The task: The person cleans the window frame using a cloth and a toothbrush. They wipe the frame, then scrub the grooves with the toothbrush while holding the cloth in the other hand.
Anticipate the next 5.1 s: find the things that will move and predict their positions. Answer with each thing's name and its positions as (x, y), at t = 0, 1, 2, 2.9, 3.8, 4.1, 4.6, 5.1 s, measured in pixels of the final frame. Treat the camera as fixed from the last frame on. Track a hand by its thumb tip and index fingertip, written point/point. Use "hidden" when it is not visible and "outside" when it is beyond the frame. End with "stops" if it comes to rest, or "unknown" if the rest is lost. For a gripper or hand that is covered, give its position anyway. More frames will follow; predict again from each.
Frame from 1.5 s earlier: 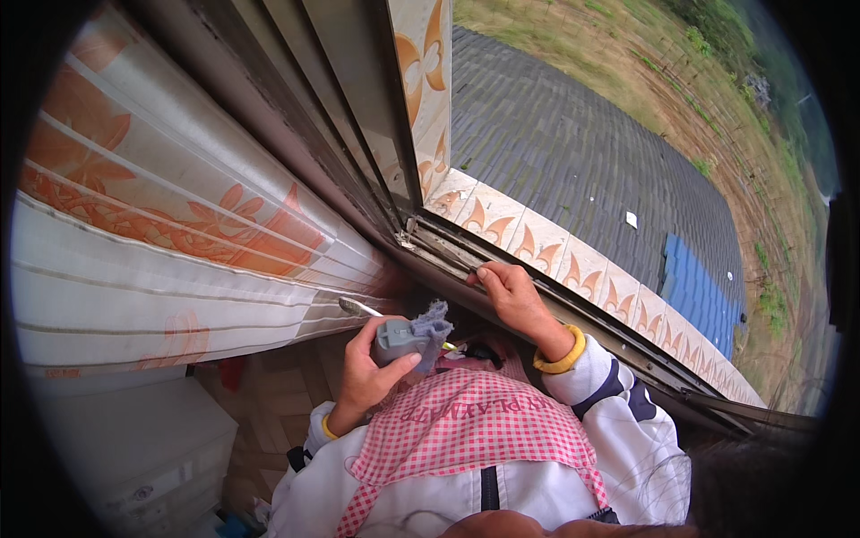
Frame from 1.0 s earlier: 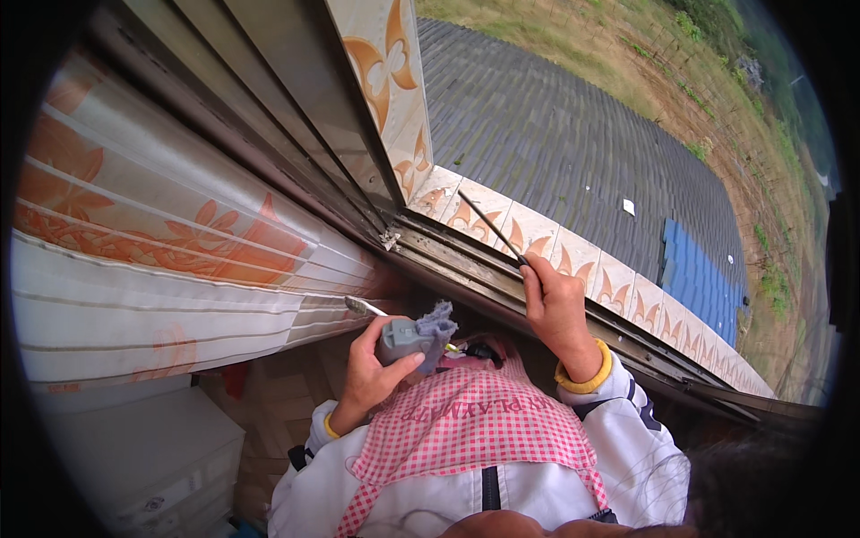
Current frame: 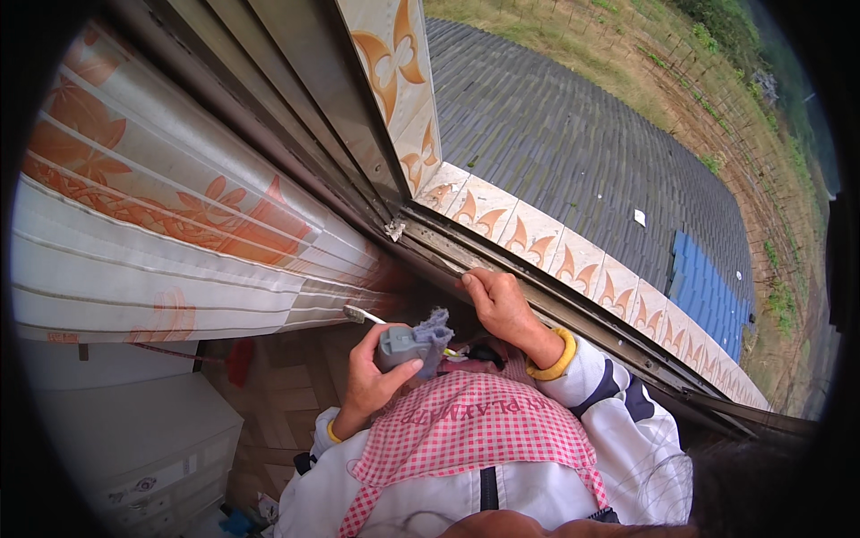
gray cloth bundled with a toothbrush: (411, 346) hidden (453, 322) (450, 324) (448, 328) (444, 328) stops
thin metal scraping tool: (437, 258) (432, 251) (446, 231) (458, 236) (463, 251) (437, 245) (464, 267) (431, 256)
right hand: (467, 276)/(464, 287) (465, 259)/(460, 273) (478, 240)/(476, 254) (493, 250)/(490, 260) (500, 268)/(498, 282) (465, 254)/(466, 267) (502, 279)/(499, 294) (462, 275)/(460, 290)

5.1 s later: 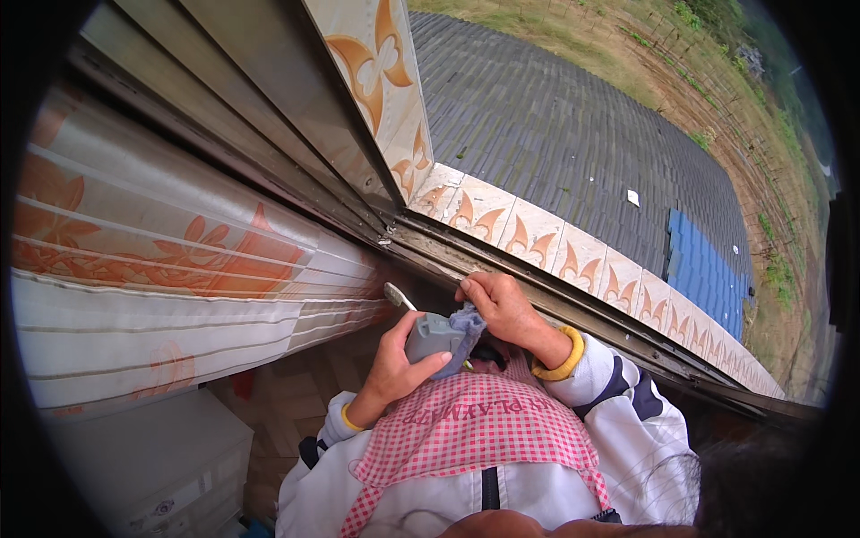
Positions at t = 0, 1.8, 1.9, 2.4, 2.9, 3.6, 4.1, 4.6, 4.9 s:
thin metal scraping tool: (430, 264) (428, 258) (429, 260) (471, 205) (467, 195) (475, 270) (429, 260) (452, 250) (434, 250)
right hand: (463, 281)/(462, 295) (456, 272)/(459, 287) (461, 270)/(456, 294) (497, 230)/(503, 238) (493, 225)/(503, 232) (517, 280)/(518, 295) (463, 270)/(461, 295) (483, 263)/(489, 279) (460, 260)/(463, 285)

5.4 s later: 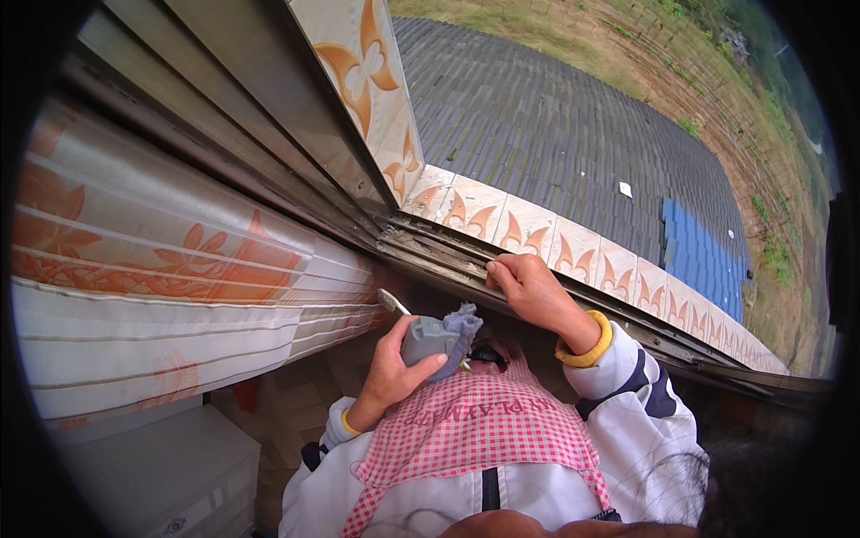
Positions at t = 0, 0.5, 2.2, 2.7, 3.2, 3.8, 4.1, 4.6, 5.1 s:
gray cloth bundled with a toothbrush: (438, 340) (434, 340) hidden (430, 334) (428, 336) (433, 335) (429, 330) stops
thin metal scraping tool: (456, 256) (489, 213) (438, 235) (476, 250) (438, 236) (471, 248) (434, 230) (469, 251) (422, 248)
right hand: (487, 265)/(492, 283) (522, 231)/(505, 255) (474, 246)/(476, 270) (516, 251)/(517, 278) (470, 247)/(473, 268) (510, 256)/(513, 271) (461, 241)/(467, 255) (509, 255)/(504, 276) (447, 256)/(451, 268)

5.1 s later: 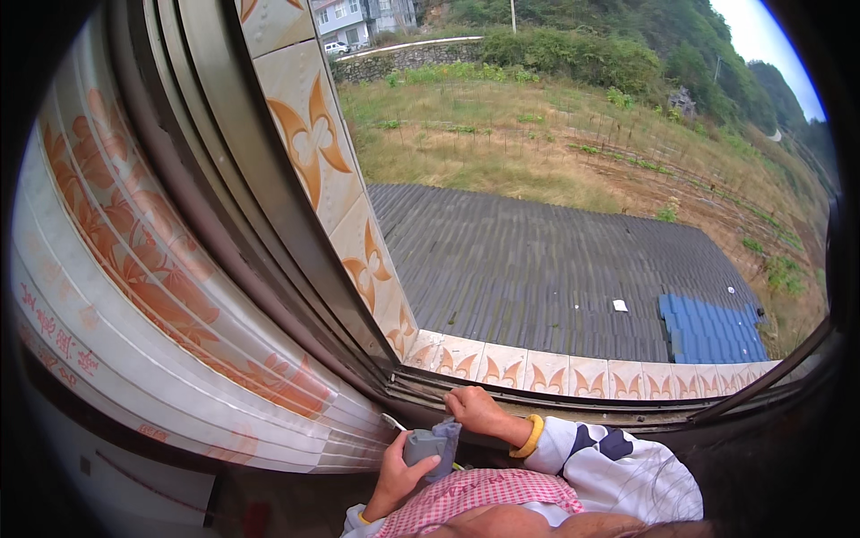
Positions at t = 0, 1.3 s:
thin metal scraping tool: (422, 391) (470, 369)
right hand: (442, 396)/(447, 405) (504, 377)/(505, 399)

